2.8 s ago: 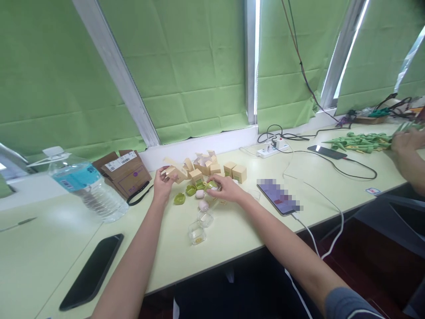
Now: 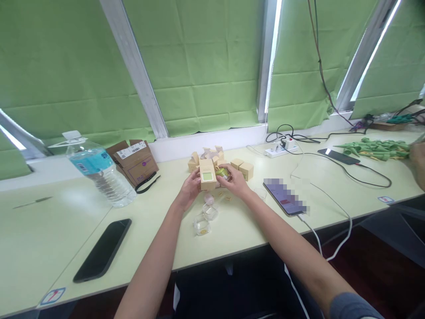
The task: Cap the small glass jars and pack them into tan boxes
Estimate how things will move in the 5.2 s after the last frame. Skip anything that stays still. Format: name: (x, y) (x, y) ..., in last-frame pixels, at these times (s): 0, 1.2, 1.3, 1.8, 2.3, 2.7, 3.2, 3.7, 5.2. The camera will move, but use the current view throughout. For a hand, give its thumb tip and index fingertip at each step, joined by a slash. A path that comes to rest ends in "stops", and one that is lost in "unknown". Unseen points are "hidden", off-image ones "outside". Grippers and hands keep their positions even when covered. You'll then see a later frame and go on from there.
small tan cardboard box: (208, 175) (214, 184) (213, 184) (217, 184) (218, 185) (216, 186) (213, 186) (214, 185) (215, 181)
small glass jar with green cap: (222, 173) (230, 165) (230, 164) (223, 169) (223, 171) (226, 173) (223, 174) (220, 178) hidden
left hand: (202, 178)/(205, 168) (221, 193)/(216, 178) (220, 191)/(215, 179) (217, 191)/(214, 176) (217, 191)/(215, 177) (217, 190)/(218, 180) (217, 191)/(213, 179) (211, 189)/(210, 178) (215, 187)/(209, 175)
right hand: (217, 177)/(218, 169) (224, 167)/(226, 156) (225, 166)/(225, 156) (221, 173)/(218, 162) (220, 175)/(219, 164) (221, 174)/(222, 166) (217, 183)/(216, 167) (216, 186)/(212, 170) (220, 174)/(215, 171)

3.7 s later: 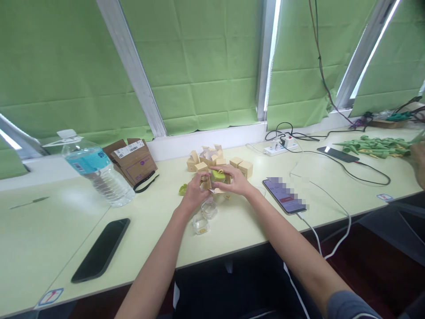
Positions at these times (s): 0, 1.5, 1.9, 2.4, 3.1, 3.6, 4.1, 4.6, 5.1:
right hand: (215, 185)/(210, 169) (219, 173)/(214, 170) (220, 178)/(212, 168) (216, 175)/(212, 173) (217, 173)/(210, 170) (213, 180)/(209, 172) stops

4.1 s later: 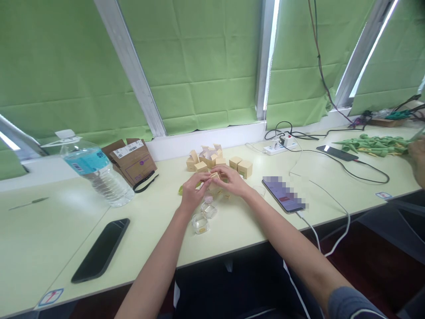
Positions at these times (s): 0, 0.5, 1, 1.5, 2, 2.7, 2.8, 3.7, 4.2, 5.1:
small tan cardboard box: (214, 181) (214, 181) (214, 181) (214, 181) (216, 180) (214, 180) (214, 180) (227, 184) (229, 185) (229, 187)
left hand: (211, 181)/(211, 179) (212, 181)/(213, 177) (212, 181)/(214, 175) (214, 183)/(213, 173) (217, 187)/(214, 170) (213, 183)/(210, 173) (213, 183)/(210, 172) (209, 181)/(211, 175) stops
right hand: (213, 180)/(210, 173) (214, 179)/(212, 175) (214, 179)/(212, 175) (215, 175)/(213, 173) (219, 170)/(217, 176) (218, 172)/(214, 169) (214, 179)/(211, 167) (221, 191)/(221, 180) (226, 187)/(222, 178) (219, 187)/(219, 187)

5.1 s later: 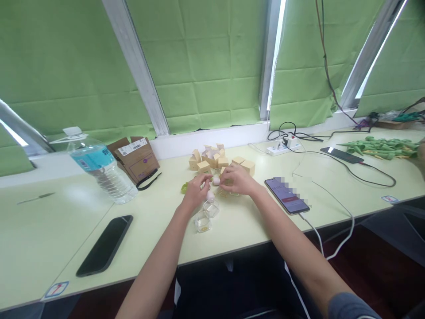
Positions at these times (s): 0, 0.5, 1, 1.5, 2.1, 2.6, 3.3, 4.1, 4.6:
green jar cap: hidden (207, 178) (207, 178) (206, 178) (209, 177) (212, 178) (216, 181) stops
left hand: (208, 180)/(213, 178) (196, 180)/(201, 174) (199, 187)/(198, 185) (197, 181)/(197, 176) (210, 182)/(209, 172) (213, 184)/(213, 171) (217, 186)/(220, 175) stops
right hand: (221, 186)/(221, 186) (223, 196)/(224, 195) (226, 195)/(227, 197) (221, 188)/(221, 188) (221, 179)/(221, 180) (219, 178)/(216, 177) (221, 181)/(219, 183) (220, 181)/(219, 183) (220, 182)/(221, 187)

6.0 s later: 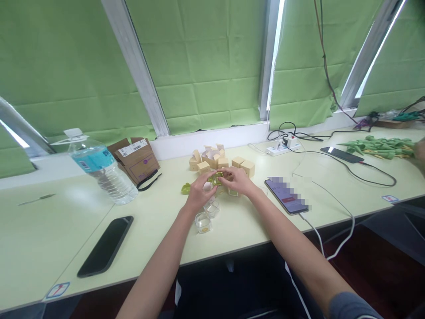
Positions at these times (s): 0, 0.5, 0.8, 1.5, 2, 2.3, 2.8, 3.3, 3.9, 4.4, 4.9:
green jar cap: (215, 179) (215, 180) (216, 180) (217, 181) (217, 182) (217, 181) (208, 176) (206, 177) (206, 177) (206, 177) (208, 179)
small round pale pink piece: (211, 198) (211, 198) (211, 198) (211, 198) (211, 198) (211, 198) (211, 198) (211, 198) (211, 195) (217, 173) (215, 177)
left hand: (216, 186)/(217, 172) (217, 186)/(219, 174) (218, 187)/(220, 174) (219, 187)/(221, 176) (219, 188)/(222, 176) (219, 188)/(221, 175) (210, 181)/(209, 169) (207, 182)/(208, 169) (207, 181)/(207, 169) (209, 182)/(207, 170) (214, 185)/(213, 173)
right hand: (219, 179)/(216, 172) (220, 179)/(217, 174) (221, 180)/(217, 176) (222, 180)/(219, 177) (222, 180)/(219, 178) (221, 179)/(218, 177) (215, 189)/(219, 185) (214, 192)/(212, 192) (216, 198)/(211, 193) (220, 178)/(215, 169) (217, 183)/(213, 174)

